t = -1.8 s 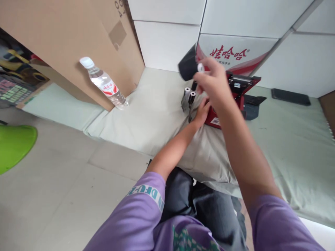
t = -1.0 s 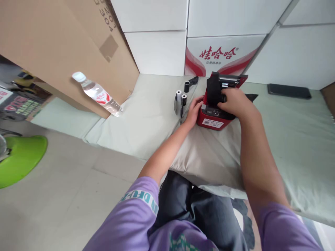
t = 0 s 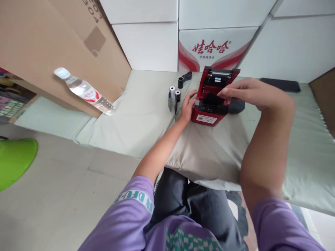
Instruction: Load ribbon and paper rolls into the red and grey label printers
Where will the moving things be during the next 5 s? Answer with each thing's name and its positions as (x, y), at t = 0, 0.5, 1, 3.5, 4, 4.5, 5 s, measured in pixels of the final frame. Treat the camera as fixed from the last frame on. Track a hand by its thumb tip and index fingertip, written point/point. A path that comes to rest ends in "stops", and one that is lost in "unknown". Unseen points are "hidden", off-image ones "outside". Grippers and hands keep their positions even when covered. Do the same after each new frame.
red label printer: (209, 106) (213, 106) (214, 105) (209, 77) (209, 83) stops
left hand: (195, 98)/(198, 93) (206, 106)/(208, 103) (204, 106)/(205, 107) (196, 79)/(198, 74) unknown
right hand: (220, 92)/(219, 99) (242, 72)/(234, 80) (235, 72)/(231, 64) (206, 93)/(215, 73) (207, 93)/(216, 77) unknown

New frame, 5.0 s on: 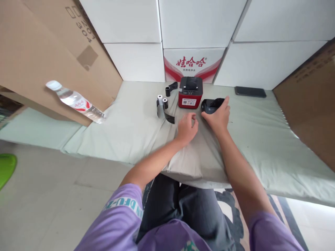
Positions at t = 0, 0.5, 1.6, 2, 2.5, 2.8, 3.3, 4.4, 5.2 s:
grey label printer: (211, 107) (198, 118) (195, 124) stops
black ribbon roll: hidden hidden hidden hidden hidden hidden (196, 120) (200, 120) (142, 93)
left hand: (195, 119)/(195, 116) (187, 116)/(190, 112) (183, 117)/(189, 110) (184, 118)/(186, 111) (183, 116)/(187, 111) (182, 116)/(188, 112) (186, 116)/(190, 114) (196, 121)/(201, 118) (146, 92)/(140, 94)
right hand: (202, 114)/(226, 96) (190, 122)/(214, 105) (187, 129)/(202, 104) (186, 129)/(203, 104) (195, 120)/(206, 101) (197, 117)/(203, 103) (202, 111)/(207, 106) (210, 106)/(211, 109) (207, 108)/(209, 109)

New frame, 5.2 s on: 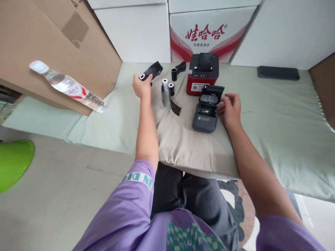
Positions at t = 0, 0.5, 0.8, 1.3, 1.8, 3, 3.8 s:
black ribbon roll: (144, 77) (149, 85) stops
black ribbon roll: (172, 89) (172, 89) (172, 89) (172, 92) (172, 92) (221, 103) (211, 109)
left hand: (149, 76)/(143, 79) (158, 82)/(147, 86) (166, 74)/(163, 69) (174, 90)/(175, 85) (174, 90)/(175, 85) (216, 108)/(215, 95) (201, 109)/(209, 107)

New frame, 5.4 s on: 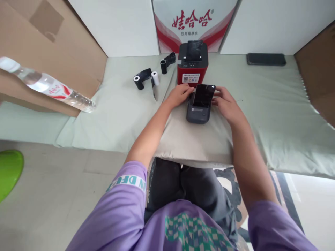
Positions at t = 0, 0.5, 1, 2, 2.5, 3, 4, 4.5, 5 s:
red label printer: (192, 63) (192, 63) (192, 63) (192, 63) (193, 80) (193, 92) stops
grey label printer: (199, 107) (197, 102) (225, 80) (228, 75) stops
left hand: (194, 87)/(190, 96) (192, 88)/(187, 96) (192, 88)/(189, 96) (183, 60)/(184, 62) (183, 87)/(185, 80) (180, 87)/(181, 77) (180, 92)/(185, 74) stops

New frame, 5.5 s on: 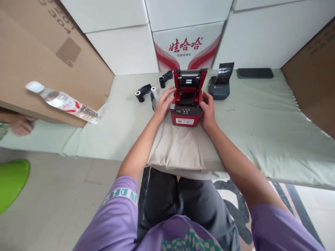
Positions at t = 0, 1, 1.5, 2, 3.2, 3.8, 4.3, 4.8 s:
black ribbon roll: (187, 100) (185, 103) (184, 105) (186, 104) (143, 71) (157, 87) (161, 90) (159, 97)
left hand: (173, 94)/(179, 90) (196, 98)/(192, 104) (187, 96)/(192, 100) (185, 104)/(191, 103) (150, 67)/(148, 77) (159, 81)/(157, 82) (163, 88)/(158, 85) (170, 86)/(158, 84)

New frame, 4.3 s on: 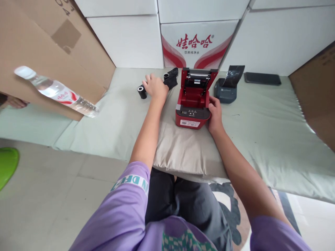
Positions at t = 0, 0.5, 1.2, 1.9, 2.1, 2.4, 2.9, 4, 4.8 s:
black ribbon roll: (167, 87) (165, 96) (165, 96) (165, 96) (165, 96) (165, 96) (165, 96) (165, 96) hidden
white roll with dark tail: hidden hidden (156, 88) (188, 66) (197, 99) (193, 99) (198, 88) (193, 104) hidden
left hand: (168, 85)/(163, 81) (175, 84)/(163, 80) (156, 90)/(158, 85) (180, 79)/(180, 67) (189, 101)/(194, 94) (188, 101)/(192, 97) (191, 94)/(196, 85) (188, 104)/(191, 103) (196, 103)/(195, 105)

